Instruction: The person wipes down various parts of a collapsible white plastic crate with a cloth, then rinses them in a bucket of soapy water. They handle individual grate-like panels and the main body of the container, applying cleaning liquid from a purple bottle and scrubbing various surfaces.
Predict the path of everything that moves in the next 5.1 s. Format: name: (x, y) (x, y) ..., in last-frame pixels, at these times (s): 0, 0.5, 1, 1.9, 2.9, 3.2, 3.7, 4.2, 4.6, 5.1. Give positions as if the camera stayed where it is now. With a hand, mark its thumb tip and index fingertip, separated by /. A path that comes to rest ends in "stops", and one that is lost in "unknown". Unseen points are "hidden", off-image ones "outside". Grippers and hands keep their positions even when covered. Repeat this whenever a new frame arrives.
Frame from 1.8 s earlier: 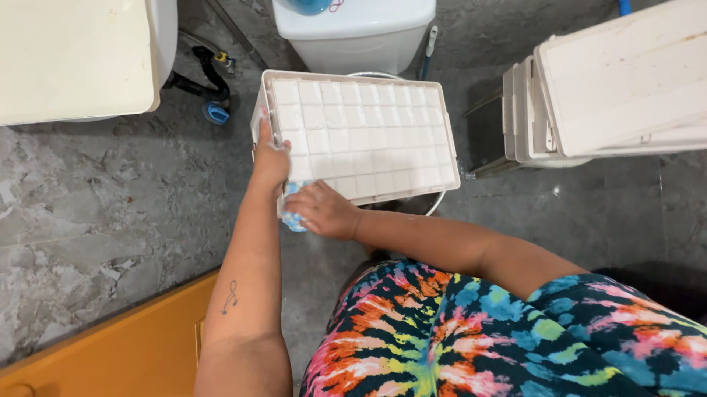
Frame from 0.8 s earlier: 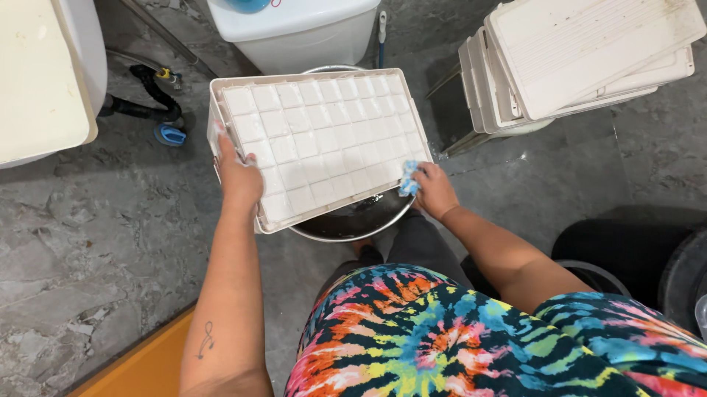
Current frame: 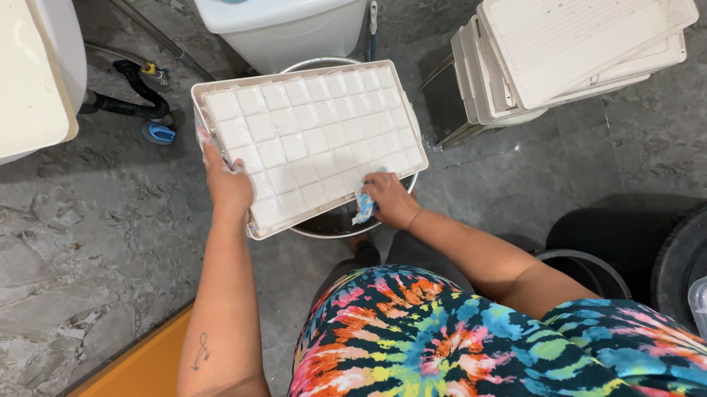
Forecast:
blue and white cloth: (365, 205) (335, 208) (349, 215) (329, 218) (359, 208) (346, 217) (379, 197) (412, 167) (398, 171) (360, 199)
left hand: (237, 164)/(198, 125) (242, 162)/(203, 125) (244, 165)/(206, 127) (277, 168)/(226, 125) (278, 170)/(227, 126) (279, 172)/(229, 126) (278, 169)/(226, 122) (276, 169)/(222, 125) (274, 165)/(218, 126) (282, 171)/(226, 133)
right hand: (375, 205)/(363, 190) (343, 205)/(333, 195) (361, 213)/(342, 198) (349, 212)/(336, 208) (369, 204)/(355, 196) (363, 213)/(349, 205) (394, 195)/(385, 188) (426, 167)/(416, 159) (404, 174)/(399, 162) (372, 199)/(356, 190)

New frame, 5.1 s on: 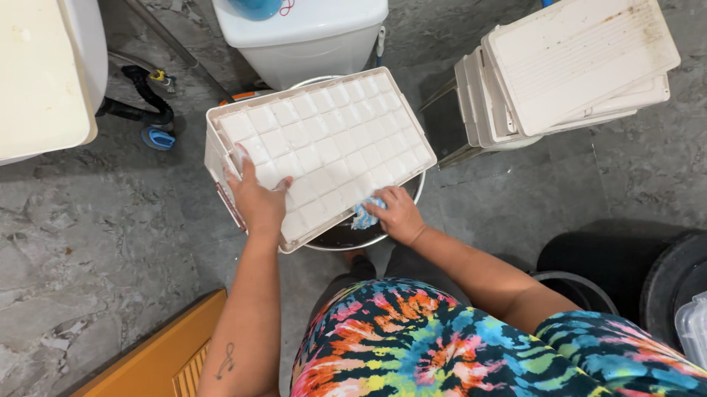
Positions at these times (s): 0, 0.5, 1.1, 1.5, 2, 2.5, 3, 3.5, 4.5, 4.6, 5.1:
white collapsible plastic crate: (321, 157) (320, 161) (325, 164) (323, 163) (327, 165) (327, 169) (328, 172) (321, 168) (314, 176) stops
blue and white cloth: (367, 214) (332, 236) (326, 244) (315, 249) (335, 241) (284, 164) (328, 154) (309, 122) (268, 121) (315, 110) (329, 160)
left hand: (293, 184)/(240, 146) (292, 186)/(241, 151) (297, 189)/(249, 153) (297, 190)/(250, 156) (227, 179)/(237, 158) (213, 188)/(236, 161) (263, 184)/(223, 162) (270, 190)/(216, 159) (260, 194)/(209, 163) (259, 194)/(207, 160) (260, 193)/(204, 159)
right hand: (379, 214)/(363, 204) (349, 235)/(332, 227) (342, 247)/(328, 233) (336, 248)/(318, 239) (356, 239)/(341, 231) (301, 178)/(284, 159) (352, 166)/(337, 158) (307, 153)/(293, 125) (295, 154)/(268, 131) (337, 141)/(319, 116) (333, 194)/(322, 172)

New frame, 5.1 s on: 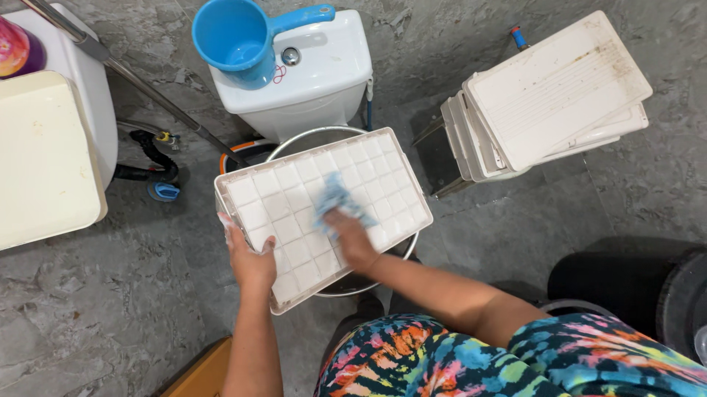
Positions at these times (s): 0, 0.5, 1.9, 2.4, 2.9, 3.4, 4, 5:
white collapsible plastic crate: (324, 217) (330, 213) (312, 214) (306, 216) (308, 224) (307, 224) (326, 218) (337, 202)
blue and white cloth: (337, 203) (395, 206) (409, 178) (392, 129) (398, 172) (411, 214) (281, 167) (277, 237)
left hand: (273, 243)/(219, 216) (280, 237)/(228, 211) (281, 226)/(227, 224) (275, 225)/(229, 223) (277, 220)/(231, 218) (278, 216)/(233, 212) (289, 218)/(240, 210) (204, 233)/(210, 208)
right hand: (343, 235)/(330, 216) (412, 236)/(394, 217) (409, 190)/(418, 180) (393, 136)/(397, 121) (402, 181)/(403, 163) (410, 216)/(414, 213) (276, 171)/(267, 150) (277, 249)/(259, 244)

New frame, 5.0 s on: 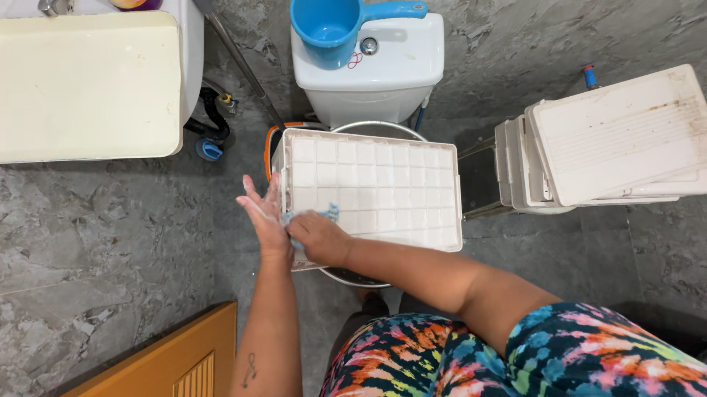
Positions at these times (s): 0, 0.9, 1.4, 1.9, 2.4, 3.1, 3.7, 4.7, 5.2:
white collapsible plastic crate: (369, 198) (383, 201) (383, 198) (384, 198) (377, 185) (368, 183) (356, 190) (394, 185) (391, 201)
blue and white cloth: (305, 219) (376, 263) hidden hidden hidden hidden hidden hidden hidden
left hand: (241, 200)/(248, 179) (311, 199)/(298, 173) (307, 199)/(298, 173) (311, 196)/(301, 174) (318, 200)/(312, 185) (326, 215)/(337, 202) (347, 190)/(366, 171) (461, 220)/(464, 214) (483, 244)/(484, 218)
right hand: (302, 232)/(287, 222) (380, 300)/(374, 297) (401, 287)/(389, 280) (363, 265)/(356, 255) (364, 247)/(359, 237) (394, 240)/(391, 226) (409, 212)/(418, 188) (478, 237)/(466, 220) (440, 235)/(459, 181)

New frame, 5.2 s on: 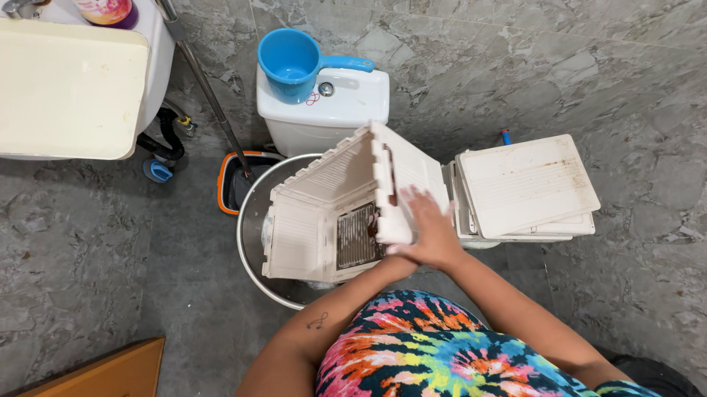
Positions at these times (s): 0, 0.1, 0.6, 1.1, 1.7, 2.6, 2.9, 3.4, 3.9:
white collapsible plastic crate: (353, 210) (360, 205) (350, 203) (353, 216) (354, 218) (370, 215) (364, 216) (369, 226) (390, 217)
left hand: (433, 251)/(433, 228) (434, 246)/(434, 225) (356, 170)/(338, 137) (354, 176)/(355, 176) (360, 255)/(362, 243) (336, 248)/(322, 235) (332, 236)/(312, 237) (331, 263)/(336, 281) (353, 246)/(341, 247)
right hand: (396, 237)/(412, 190) (389, 244)/(398, 190) (435, 221)/(436, 193) (439, 219)/(441, 199) (442, 232)/(446, 206) (415, 245)/(417, 229) (428, 224)/(439, 204) (424, 226)/(431, 213) (467, 235)/(470, 219)

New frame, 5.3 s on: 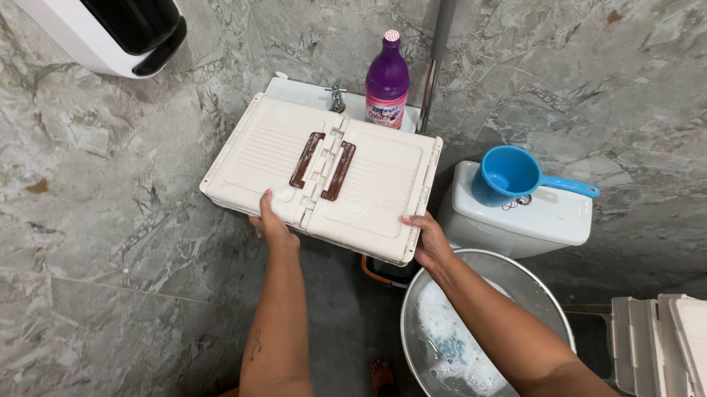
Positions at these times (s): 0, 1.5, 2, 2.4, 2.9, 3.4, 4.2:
white collapsible plastic crate: (323, 174) (313, 158) (300, 161) (305, 160) (315, 157) (314, 137) (314, 137)
purple bottle with pink label: (387, 86) (387, 86) (373, 70) (375, 69) (388, 69) (415, 49) hidden
left hand: (268, 192)/(255, 207) (281, 179)/(265, 205) (284, 183)/(254, 203) (282, 182)/(253, 218) (290, 179)/(259, 211) (296, 192)/(278, 204) (442, 306)/(425, 291)
right hand: (405, 218)/(399, 203) (408, 153)/(430, 143) (359, 108)/(397, 50) (366, 102)/(395, 52) (381, 108)/(422, 61) (473, 175)/(488, 160) (629, 377)/(629, 375)

